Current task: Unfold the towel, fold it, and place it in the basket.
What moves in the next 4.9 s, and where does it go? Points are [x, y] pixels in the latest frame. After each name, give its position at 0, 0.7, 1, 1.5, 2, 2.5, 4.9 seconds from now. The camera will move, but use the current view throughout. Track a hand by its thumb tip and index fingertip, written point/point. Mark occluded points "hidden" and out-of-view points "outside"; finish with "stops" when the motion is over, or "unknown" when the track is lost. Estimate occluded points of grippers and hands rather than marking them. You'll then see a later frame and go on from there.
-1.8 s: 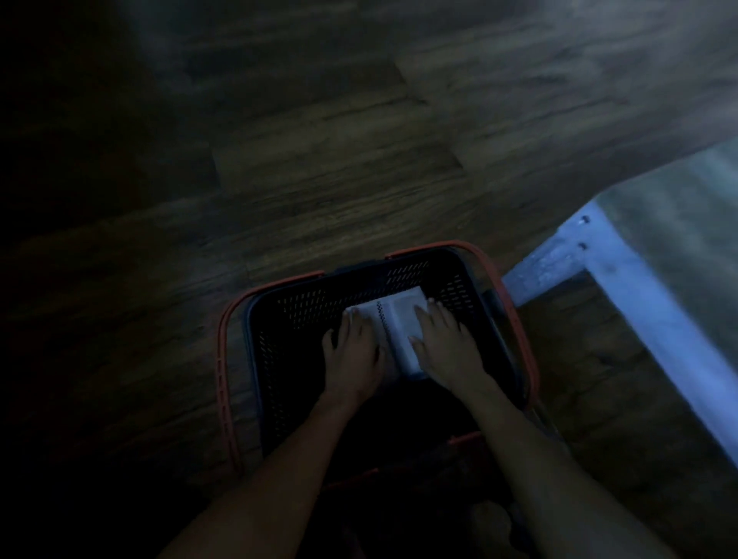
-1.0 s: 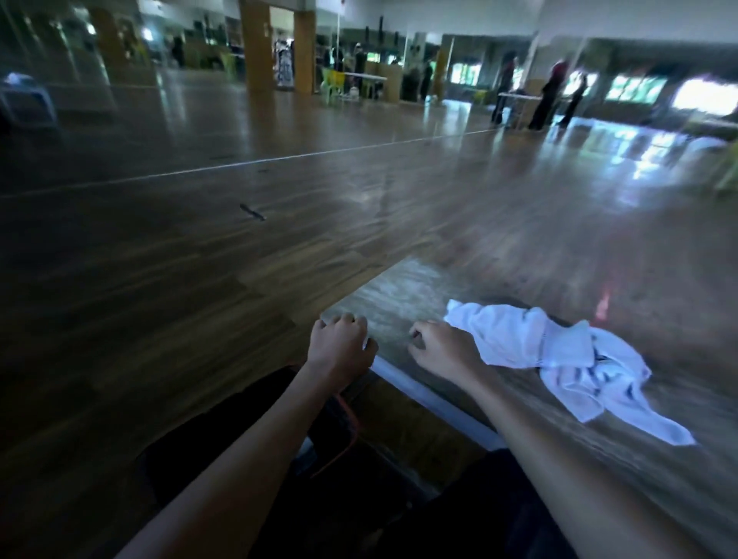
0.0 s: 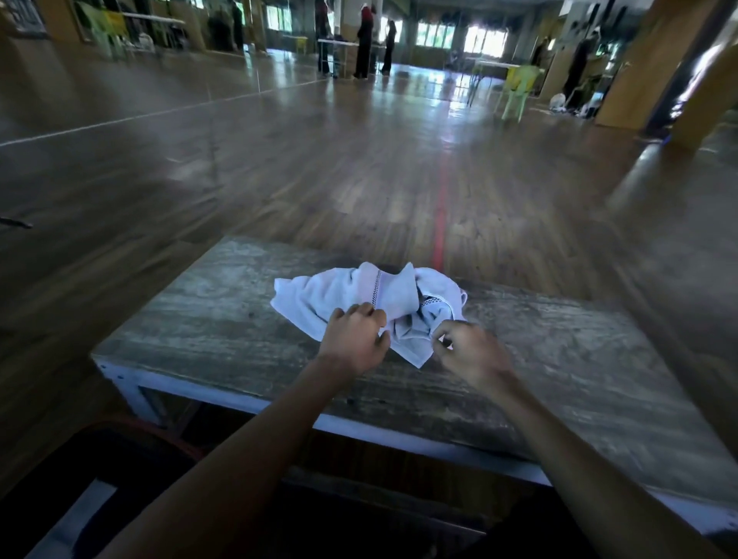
white towel with checkered stripe: [340, 299] [332, 296] [337, 302] [396, 322] [414, 294] [428, 201] [422, 405]
left hand: [384, 327]/[376, 322] [379, 338]/[373, 343] [405, 316]/[417, 292] [452, 271]/[442, 266] [424, 174]/[411, 171] outside [310, 332]/[306, 337]
right hand: [438, 337]/[434, 338] [409, 322]/[414, 335] [430, 329]/[430, 327] [470, 283]/[470, 283] [488, 261]/[504, 267] outside [577, 361]/[574, 367]

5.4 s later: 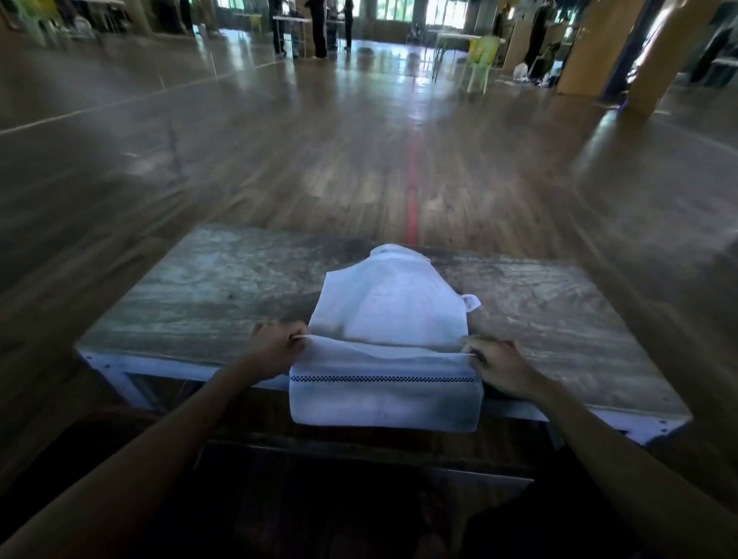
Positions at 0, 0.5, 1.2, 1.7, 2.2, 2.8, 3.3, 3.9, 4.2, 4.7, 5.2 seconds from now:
white towel with checkered stripe: [386, 346] [385, 350] [385, 356] [390, 359] [385, 359] [384, 358] [383, 359] [384, 353] [378, 298] [320, 229] [247, 200]
left hand: [306, 336]/[305, 338] [294, 353]/[296, 352] [305, 347]/[307, 334] [303, 307]/[297, 320] [308, 307]/[311, 302] [312, 306]/[311, 304] [317, 297]/[320, 294] [295, 293]/[295, 294] [265, 205]/[262, 210] [159, 126]/[160, 119] [98, 134]/[85, 138]
right hand: [470, 359]/[466, 363] [466, 367]/[466, 369] [460, 361]/[455, 358] [492, 319]/[493, 327] [453, 308]/[448, 307] [455, 312]/[455, 315] [455, 319]/[457, 323] [472, 311]/[480, 310] [496, 227]/[481, 223] [446, 129]/[443, 133] [363, 139]/[354, 140]

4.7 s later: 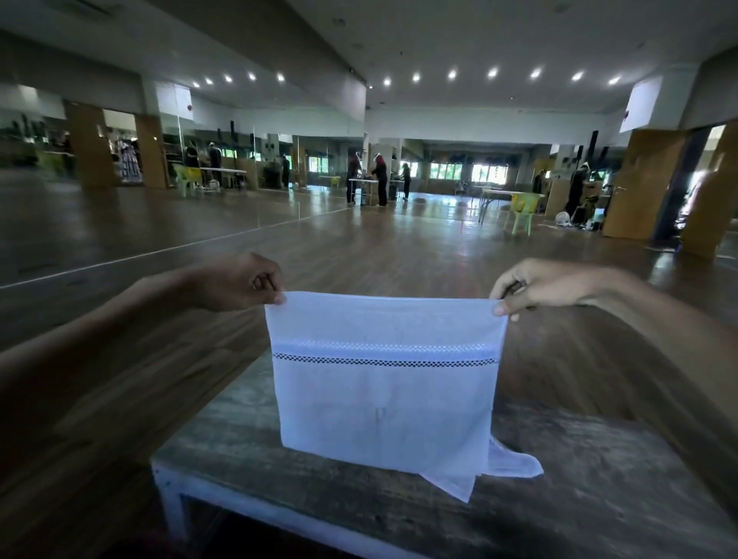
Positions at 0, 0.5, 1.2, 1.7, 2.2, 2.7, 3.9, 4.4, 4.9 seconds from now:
white towel with checkered stripe: [385, 383] [327, 349] [332, 465] [335, 446] [335, 448] [331, 443] [326, 452] stops
left hand: [281, 300]/[282, 295] [237, 299]/[227, 301] [238, 505]/[239, 505] [256, 417]/[258, 414] [263, 415]/[263, 412] [256, 417]/[254, 414] [238, 499]/[237, 481] [292, 487]/[282, 453] [309, 445]/[304, 421]
right hand: [494, 310]/[491, 312] [422, 304]/[416, 305] [432, 490]/[430, 496] [395, 402]/[392, 405] [389, 406]/[387, 406] [384, 394]/[382, 397] [416, 493]/[410, 480] [354, 493]/[378, 451] [352, 449]/[367, 423]

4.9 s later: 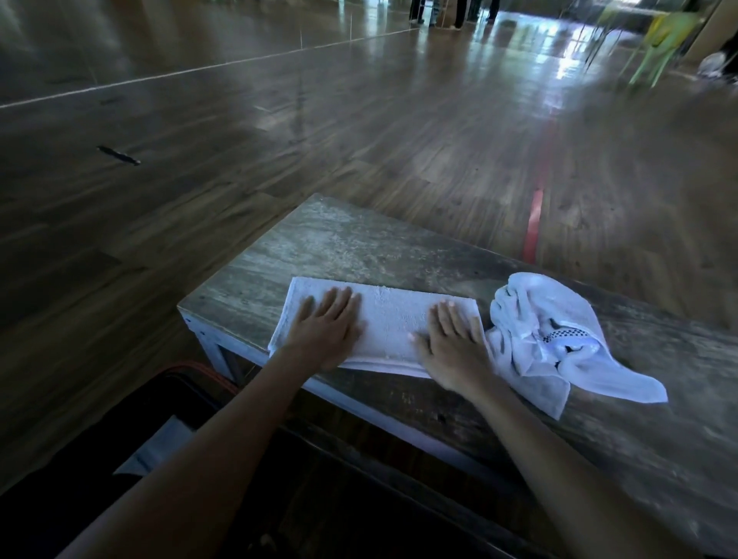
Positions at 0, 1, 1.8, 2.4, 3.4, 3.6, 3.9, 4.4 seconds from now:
white towel with checkered stripe: [384, 327] [369, 332] [348, 322] [380, 315] [385, 330] stops
left hand: [361, 321]/[355, 291] [281, 341]/[261, 328] [248, 309]/[244, 324] [404, 352]/[399, 332] [335, 357]/[321, 343] [348, 357]/[332, 341] [350, 352]/[336, 334] [332, 362]/[319, 343]
right hand: [414, 334]/[434, 304] [364, 297]/[367, 277] [296, 251]/[289, 250] [417, 269]/[416, 273] [392, 335]/[395, 315] [390, 339]/[399, 326] [387, 333]/[392, 311] [395, 336]/[395, 308]

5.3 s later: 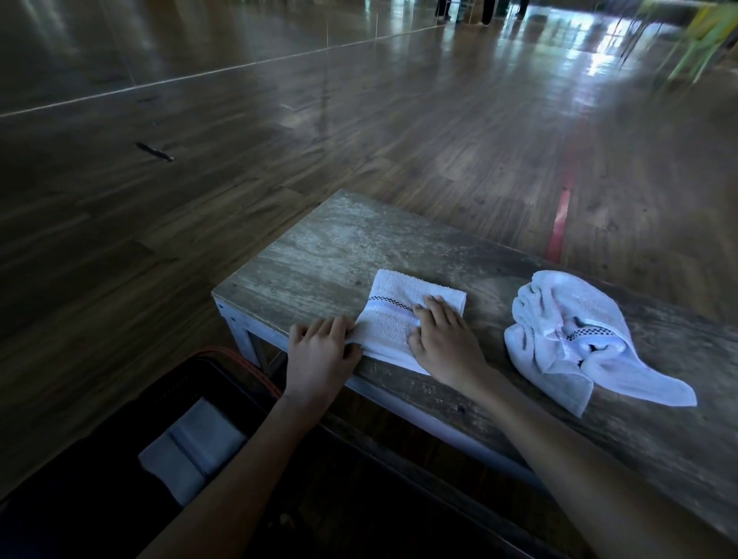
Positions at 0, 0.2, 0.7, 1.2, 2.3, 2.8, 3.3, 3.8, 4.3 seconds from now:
white towel with checkered stripe: [407, 319] [407, 320] [412, 330] [416, 333] [426, 333] [428, 341] stops
left hand: [350, 345]/[345, 335] [342, 356]/[345, 330] [394, 327]/[398, 299] [387, 354]/[375, 316] [419, 388]/[415, 384] [384, 365]/[372, 365] [420, 338]/[393, 304] [394, 326]/[368, 302] [383, 333]/[375, 314]
right hand: [416, 329]/[421, 314] [415, 329]/[420, 308] [429, 338]/[418, 307] [425, 359]/[439, 323] [414, 333]/[414, 300] [416, 331]/[421, 307] [456, 346]/[472, 315] [469, 323]/[476, 340] [465, 324]/[469, 311]

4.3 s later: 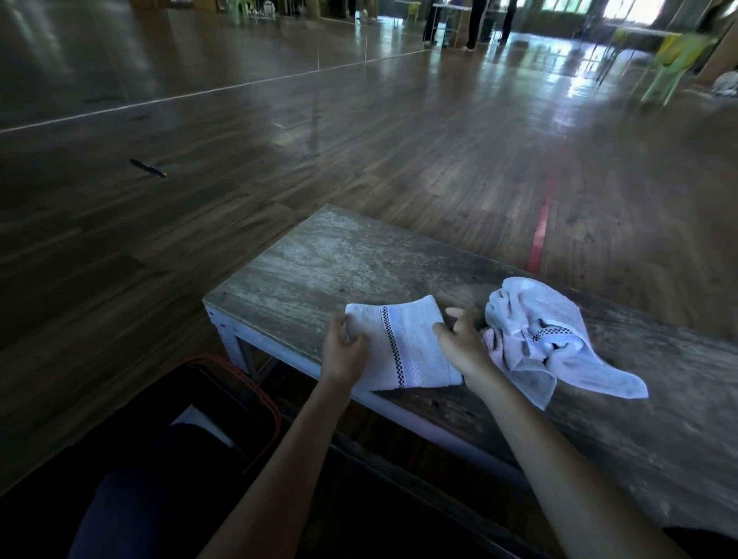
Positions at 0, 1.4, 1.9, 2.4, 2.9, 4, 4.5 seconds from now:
white towel with checkered stripe: [401, 345] [107, 446] [168, 449] [164, 450] [177, 445] stops
left hand: [362, 335]/[356, 318] [59, 473]/[33, 456] [138, 474]/[122, 469] [141, 467]/[119, 463] [170, 456]/[147, 448] [174, 331]/[163, 321] [463, 350]/[441, 328]
right hand: [438, 325]/[442, 314] [160, 401]/[133, 385] [199, 419]/[186, 411] [193, 421]/[187, 405] [187, 439]/[194, 411] [243, 319]/[253, 300] [518, 373]/[521, 371]

